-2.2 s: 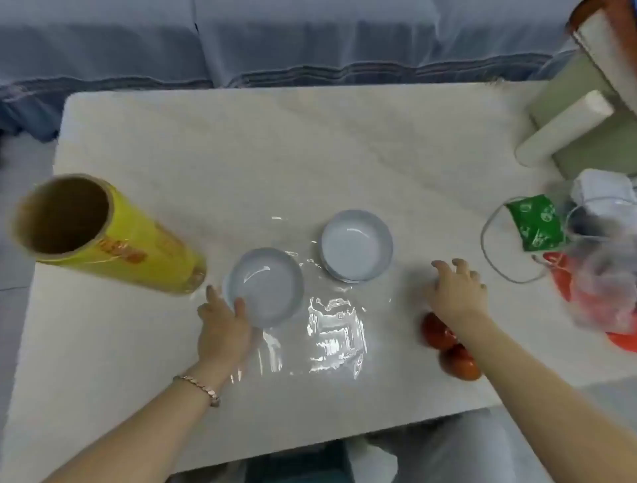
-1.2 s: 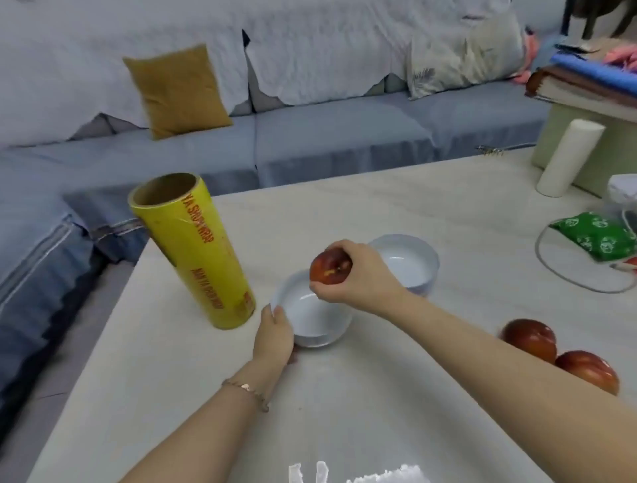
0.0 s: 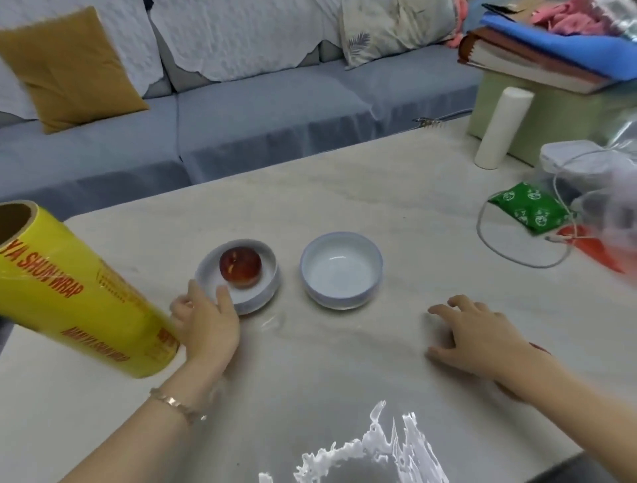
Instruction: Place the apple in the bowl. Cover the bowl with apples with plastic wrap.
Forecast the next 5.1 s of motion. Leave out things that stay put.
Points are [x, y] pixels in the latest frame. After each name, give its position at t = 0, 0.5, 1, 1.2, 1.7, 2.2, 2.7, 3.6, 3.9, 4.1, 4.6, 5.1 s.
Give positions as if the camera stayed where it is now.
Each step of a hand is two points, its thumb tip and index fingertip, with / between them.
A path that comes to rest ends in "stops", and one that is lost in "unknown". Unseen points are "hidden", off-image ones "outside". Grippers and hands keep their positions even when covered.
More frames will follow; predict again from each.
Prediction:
red apple: [458, 328] [442, 319] [260, 396] [247, 411] [269, 412] [253, 418] [241, 413] [178, 448] stops
orange-red apple: [535, 352] [535, 352] [535, 352] [535, 352] [471, 353] [381, 354] [282, 396] [231, 421] stops
larger pale blue bowl: [341, 270] [338, 280] [291, 387] [289, 388] [284, 387] stops
yellow plastic wrap roll: [80, 294] [80, 294] [80, 294] [80, 294] [80, 294] [80, 294] [80, 294] [80, 294] [84, 304] [76, 373] [136, 451] [125, 468]
left hand: [218, 285]/[196, 280] [318, 301]/[310, 286] [240, 403]/[252, 370] [239, 405]/[230, 366] [291, 427]/[282, 375] [278, 431]/[276, 393] [274, 415]/[268, 368] [112, 327]/outside [115, 316]/[22, 278] [73, 357]/[14, 294] [114, 438]/[101, 358] [110, 467]/[103, 366]
right hand: [422, 342]/[422, 303] [425, 336]/[425, 291] [253, 413]/[260, 353] [241, 429]/[245, 381] [460, 364]/[457, 322] [376, 369]/[367, 314] [302, 415]/[287, 387] [252, 362]/[275, 310] [155, 374]/[155, 338] [20, 376]/[107, 269] [137, 367]/[159, 322] [200, 324]/[189, 334]

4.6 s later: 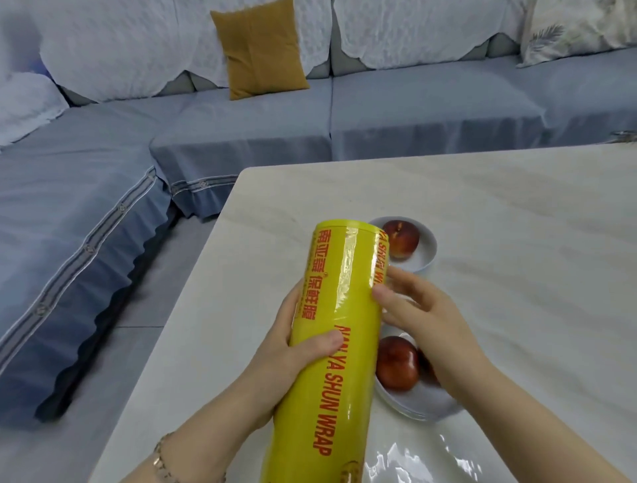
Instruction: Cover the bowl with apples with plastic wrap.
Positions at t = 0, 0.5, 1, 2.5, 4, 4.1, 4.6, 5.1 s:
yellow plastic wrap roll: [330, 359] [330, 367] [322, 379] [323, 385] [326, 384] [326, 382] [301, 385] [313, 383]
left hand: [350, 338]/[323, 276] [354, 357]/[332, 281] [348, 367]/[321, 294] [342, 365]/[306, 288] [349, 371]/[317, 291] [353, 369]/[320, 291] [342, 357]/[300, 286] [356, 356]/[306, 279]
right hand: [373, 290]/[368, 263] [402, 275]/[395, 280] [403, 285]/[402, 283] [364, 324]/[361, 323] [384, 301]/[381, 323] [384, 298]/[382, 305] [401, 291]/[419, 304] [362, 321]/[367, 332]

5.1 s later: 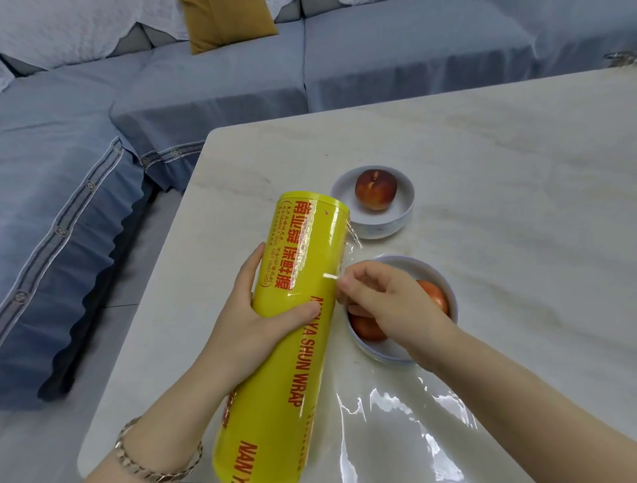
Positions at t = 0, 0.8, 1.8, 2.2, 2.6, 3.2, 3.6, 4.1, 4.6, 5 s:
yellow plastic wrap roll: [286, 341] [329, 295] [320, 265] [318, 237] [357, 243] [377, 258] [391, 265] [398, 282] [369, 267] [368, 239]
clear plastic wrap sheet: hidden hidden [380, 261] [374, 285] [398, 286] [435, 263] [462, 262] [468, 266] [452, 266] [447, 252]
left hand: [322, 309]/[270, 237] [326, 247]/[329, 263] [315, 247]/[330, 242] [350, 270]/[295, 159] [375, 274]/[351, 156] [406, 235]/[383, 218] [404, 236]/[372, 206] [432, 257]/[394, 217] [399, 245]/[354, 210] [394, 214]/[350, 193]
right hand: [330, 275]/[334, 285] [364, 252]/[380, 251] [383, 246]/[381, 283] [396, 275]/[402, 307] [421, 207]/[393, 224] [423, 220]/[411, 218] [460, 204]/[449, 216] [485, 229]/[475, 235] [485, 232]/[470, 244] [469, 240]/[461, 259]

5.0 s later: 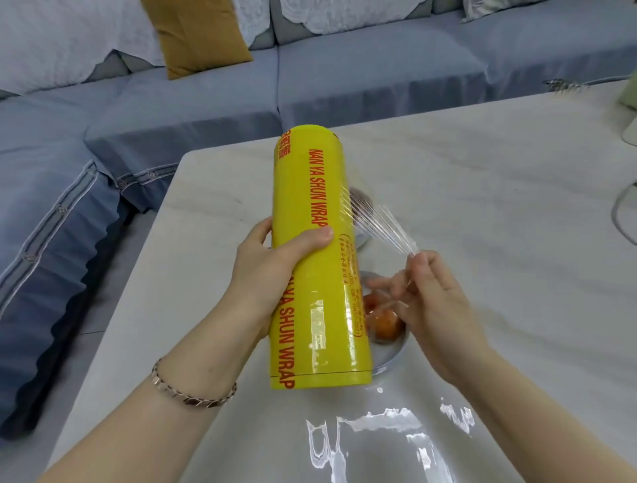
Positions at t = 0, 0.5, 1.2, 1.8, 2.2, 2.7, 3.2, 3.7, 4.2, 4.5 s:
larger pale blue bowl: [376, 325] [376, 325] [376, 325] [373, 325] [360, 323] [345, 324] [363, 323] [370, 320] stops
yellow plastic wrap roll: [317, 257] [307, 261] [330, 287] [324, 291] [288, 302] [258, 327] [255, 350] [272, 353] [268, 354] [280, 350]
clear plastic wrap sheet: [383, 267] [384, 294] [375, 320] [379, 319] [360, 317] [337, 327] [349, 332] [365, 332] stops
left hand: [333, 235]/[303, 215] [355, 259]/[282, 188] [376, 279]/[312, 206] [368, 256]/[318, 243] [337, 279]/[277, 217] [283, 290]/[247, 288] [290, 314]/[229, 266] [303, 296]/[254, 268] [293, 280]/[250, 245] [301, 278]/[259, 241]
right hand: [409, 254]/[402, 272] [430, 258]/[424, 273] [411, 312]/[407, 325] [408, 304]/[391, 315] [404, 300]/[385, 309] [393, 303]/[384, 316] [409, 297]/[397, 310] [361, 260]/[353, 240] [296, 284]/[300, 257] [300, 279]/[300, 256]

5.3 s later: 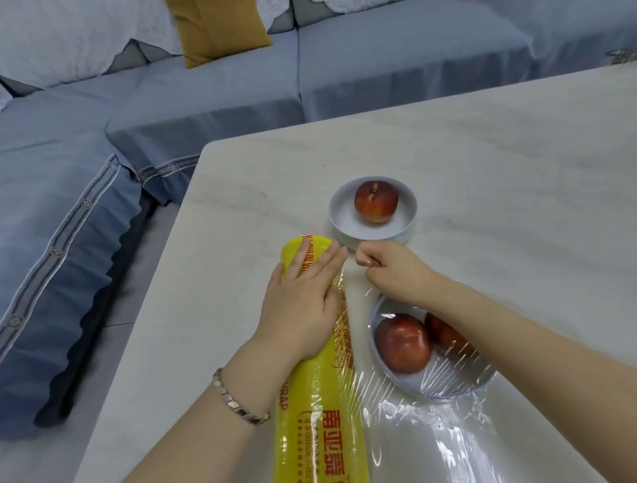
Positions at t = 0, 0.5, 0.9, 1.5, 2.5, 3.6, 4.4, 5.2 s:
yellow plastic wrap roll: [317, 361] [318, 361] [315, 368] [312, 366] [310, 365] [310, 365] [283, 318] [279, 319]
clear plastic wrap sheet: [418, 344] [419, 342] [418, 344] [419, 345] [429, 344] [432, 350] [432, 334] [427, 340]
left hand: [335, 278]/[346, 239] [339, 278]/[346, 249] [334, 292]/[348, 288] [323, 289]/[300, 244] [326, 286]/[296, 245] [342, 325]/[276, 267] [314, 280]/[248, 241] [306, 277]/[241, 245]
right hand: [374, 271]/[372, 263] [378, 284]/[377, 276] [371, 256]/[383, 232] [333, 321]/[363, 315] [325, 379]/[352, 366] [327, 381]/[334, 387] [330, 328]/[342, 341] [357, 384]/[357, 375]

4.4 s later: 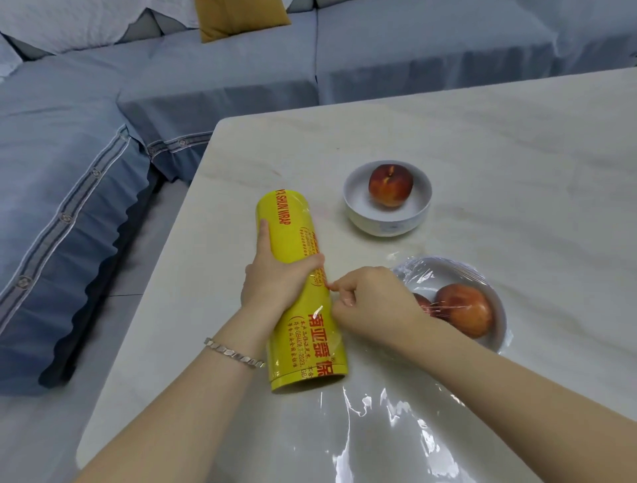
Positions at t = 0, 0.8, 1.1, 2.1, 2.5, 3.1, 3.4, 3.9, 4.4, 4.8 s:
larger pale blue bowl: [446, 310] [446, 310] [446, 310] [442, 317] [432, 328] [424, 335] stops
yellow plastic wrap roll: [298, 287] [293, 289] [290, 290] [269, 165] [272, 160] stops
clear plastic wrap sheet: [443, 310] [441, 312] [443, 312] [441, 318] [430, 326] [428, 331] [428, 329] [425, 327] [428, 327] [421, 324]
left hand: [328, 254]/[263, 214] [320, 252]/[256, 217] [314, 252]/[258, 220] [315, 197]/[225, 157] [388, 281]/[384, 273] [383, 266]/[384, 283] [386, 272]/[377, 285] [363, 261]/[361, 283] [362, 255]/[358, 276] [353, 245]/[350, 263]
right hand: [340, 302]/[353, 314] [367, 353]/[367, 344] [340, 329]/[328, 331] [450, 257]/[439, 266] [484, 305]/[476, 288] [407, 287]/[418, 290] [442, 269]/[454, 272] [419, 253]/[426, 282] [411, 252]/[423, 267] [410, 236]/[426, 250]

